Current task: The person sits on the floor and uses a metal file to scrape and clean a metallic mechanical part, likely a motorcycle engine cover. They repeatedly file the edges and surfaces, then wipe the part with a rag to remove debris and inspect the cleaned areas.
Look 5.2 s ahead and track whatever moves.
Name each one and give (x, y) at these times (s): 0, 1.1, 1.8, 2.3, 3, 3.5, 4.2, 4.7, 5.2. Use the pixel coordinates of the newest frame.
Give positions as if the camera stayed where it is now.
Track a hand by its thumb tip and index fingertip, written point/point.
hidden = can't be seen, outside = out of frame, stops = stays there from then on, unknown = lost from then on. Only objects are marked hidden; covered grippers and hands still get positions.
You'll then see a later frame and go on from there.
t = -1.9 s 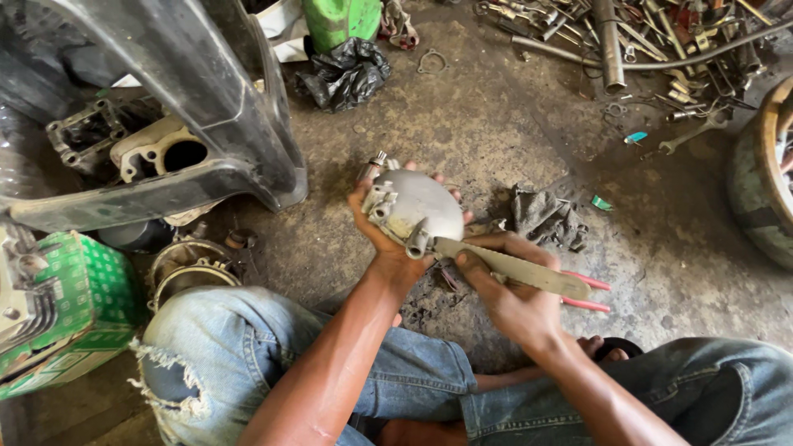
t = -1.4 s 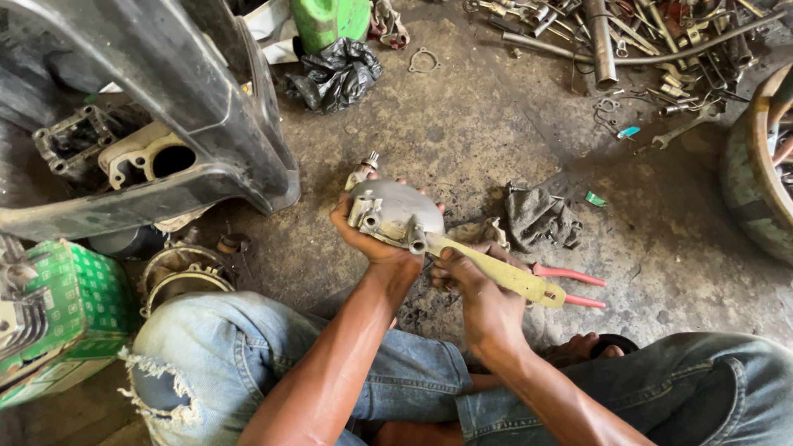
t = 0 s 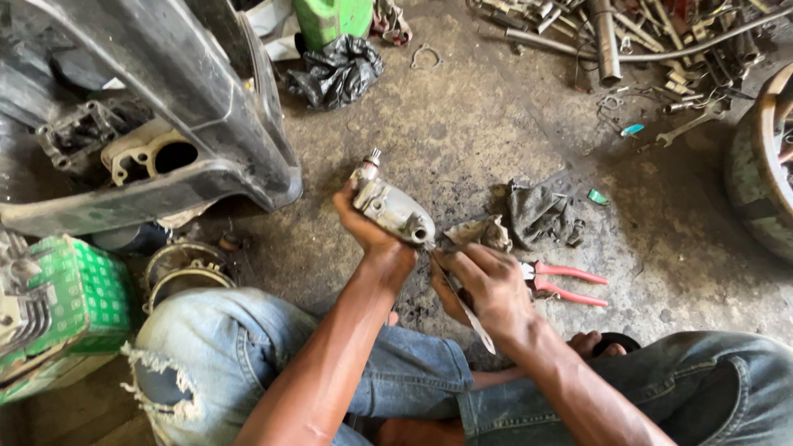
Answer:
flat metal file blade: (463, 304) (497, 261) (501, 251) (504, 244) (463, 288) (461, 299) (467, 290) (462, 304) (477, 301)
left hand: (345, 186)/(381, 185) (347, 184)/(366, 190) (348, 189)/(374, 188) (366, 164)/(395, 172) (362, 168)/(375, 170) (376, 179)/(381, 169) (364, 176)/(383, 182) (375, 179)/(383, 183) (366, 179)/(382, 183)
right hand: (442, 271)/(442, 262) (454, 243)/(450, 246) (468, 228)/(467, 226) (489, 237)/(468, 212) (440, 275)/(439, 247) (432, 274)/(434, 258) (452, 257)/(444, 247) (434, 276)/(435, 265) (446, 262)/(436, 254)

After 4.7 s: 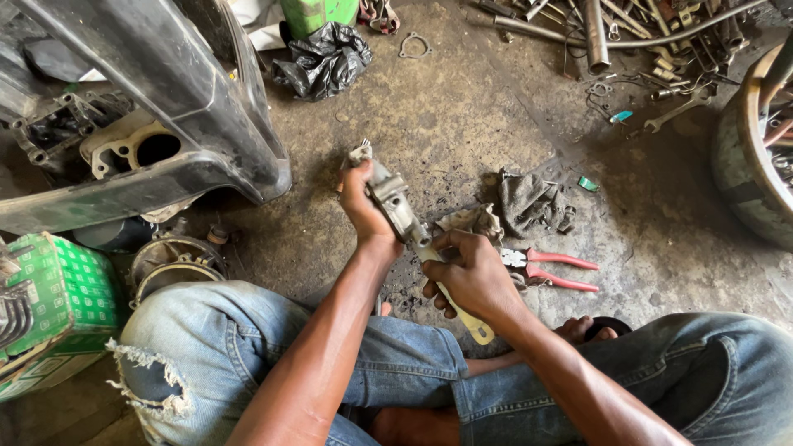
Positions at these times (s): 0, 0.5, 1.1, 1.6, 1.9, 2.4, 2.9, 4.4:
round silver engine cover: (392, 202) (389, 201) (385, 199) (383, 200) (387, 200) (383, 197) (385, 195) (398, 186)
flat metal file blade: (455, 294) (472, 292) (460, 294) (460, 301) (472, 286) (461, 299) (468, 294) (454, 243)
left hand: (364, 168)/(373, 172) (356, 168)/(372, 172) (352, 170)/(375, 167) (336, 182)/(369, 163) (330, 186)/(381, 168) (336, 174)/(369, 149) (340, 169)/(370, 138) (412, 177)/(352, 116)
right hand: (427, 266)/(427, 255) (438, 251)/(428, 244) (428, 260)/(430, 244) (431, 250)/(430, 241) (444, 243)/(444, 227) (422, 253)/(416, 241) (426, 260)/(431, 246) (447, 251)/(451, 237)

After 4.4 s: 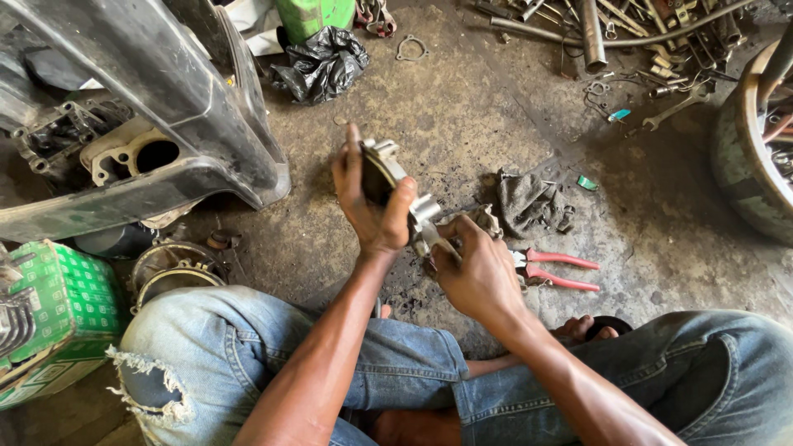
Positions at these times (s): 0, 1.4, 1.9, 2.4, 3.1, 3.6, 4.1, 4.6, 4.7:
flat metal file blade: (446, 249) (444, 249) (455, 272) (466, 297) stops
dirty beige rag: (483, 223) (483, 223) (483, 223) (463, 240) (440, 189) (462, 181) (442, 184) (453, 215) (475, 191)
left hand: (407, 181)/(345, 121) (413, 179)/(347, 121) (359, 156)/(372, 169) (368, 163)/(335, 133) (426, 190)/(357, 139) (406, 180)/(348, 138) (409, 184)/(345, 136) (411, 186)/(358, 130) (400, 180)/(372, 132)
right hand: (444, 253)/(448, 239) (437, 251)/(438, 238) (481, 249)/(476, 236) (485, 240)/(484, 230) (451, 225)/(446, 222) (482, 209)/(469, 192) (437, 230)/(437, 222) (452, 219)/(438, 222) (467, 207)/(470, 199)

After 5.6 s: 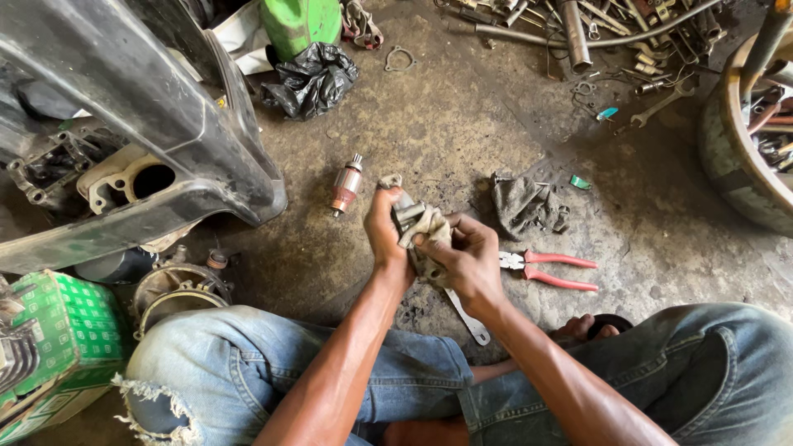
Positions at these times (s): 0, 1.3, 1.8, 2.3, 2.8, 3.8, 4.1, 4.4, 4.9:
round silver engine cover: (401, 208) (395, 205) (418, 203) (441, 213) (420, 214) (428, 237) (427, 229) (415, 221) (396, 214)
dirty beige rag: (426, 237) (430, 239) (414, 240) (416, 255) (421, 252) (495, 215) (503, 209) (435, 243) (439, 217)
left hand: (393, 193)/(403, 205) (394, 190)/(374, 177) (381, 170)/(422, 184) (440, 198)/(450, 218) (395, 167)/(433, 192) (398, 177)/(430, 200) (382, 176)/(423, 190) (377, 175)/(434, 194) (333, 186)/(407, 179)
right hand: (422, 243)/(429, 234) (442, 240)/(440, 237) (430, 264)/(429, 224) (437, 241)/(434, 240) (437, 256)/(427, 238) (501, 201)/(497, 180) (513, 190)/(509, 183) (427, 248)/(432, 221) (451, 225)/(450, 224)

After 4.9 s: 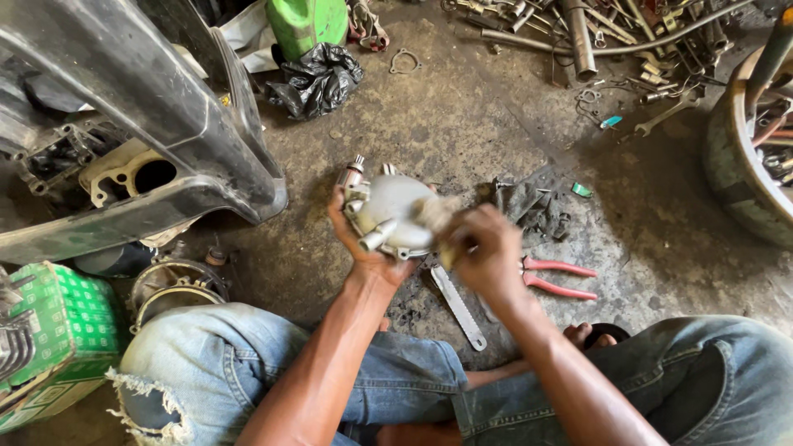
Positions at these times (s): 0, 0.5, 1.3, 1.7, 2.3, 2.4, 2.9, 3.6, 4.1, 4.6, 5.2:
round silver engine cover: (395, 217) (391, 216) (389, 217) (381, 214) (388, 214) (391, 214) (414, 227) (419, 220) (470, 185) (474, 216) (450, 224)
dirty beige rag: (437, 221) (423, 239) (409, 244) (426, 236) (492, 221) (447, 232) (469, 228) (466, 263) (503, 232) (520, 218) (531, 184)
left hand: (333, 187)/(406, 182) (324, 194)/(403, 174) (325, 197)/(395, 179) (310, 191)/(409, 177) (347, 170)/(438, 183) (352, 173)/(440, 184) (355, 189)/(421, 183) (340, 174)/(429, 166) (480, 249)/(482, 238) (446, 221)/(413, 216) (465, 260)/(438, 228)
right hand: (450, 229)/(449, 227) (433, 254)/(439, 253) (433, 259)/(424, 257) (440, 252)/(436, 253) (508, 209)/(506, 184) (462, 250)/(459, 213) (488, 240)/(477, 239) (488, 206)/(462, 199) (523, 212)/(500, 199) (534, 194)/(518, 198) (570, 164)/(530, 165)

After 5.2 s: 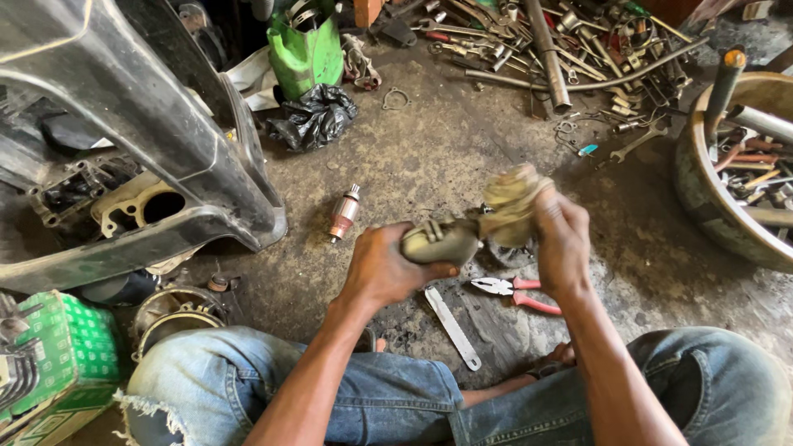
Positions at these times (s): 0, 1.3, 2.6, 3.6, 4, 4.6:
round silver engine cover: (440, 243) (445, 265) (431, 259) (423, 269) (437, 291) (434, 279)
dirty beige rag: (512, 206) (445, 231) (466, 227) (476, 211) (437, 227) (483, 211)
left hand: (454, 276)/(429, 247) (433, 289)/(431, 290) (413, 273)/(411, 260) (430, 269)/(417, 253) (442, 279)/(427, 263) (435, 262)/(428, 252)
right hand: (545, 188)/(510, 188) (454, 226)/(452, 212) (477, 247)/(470, 236) (491, 201)/(475, 197) (447, 233)/(453, 233) (493, 205)/(485, 195)

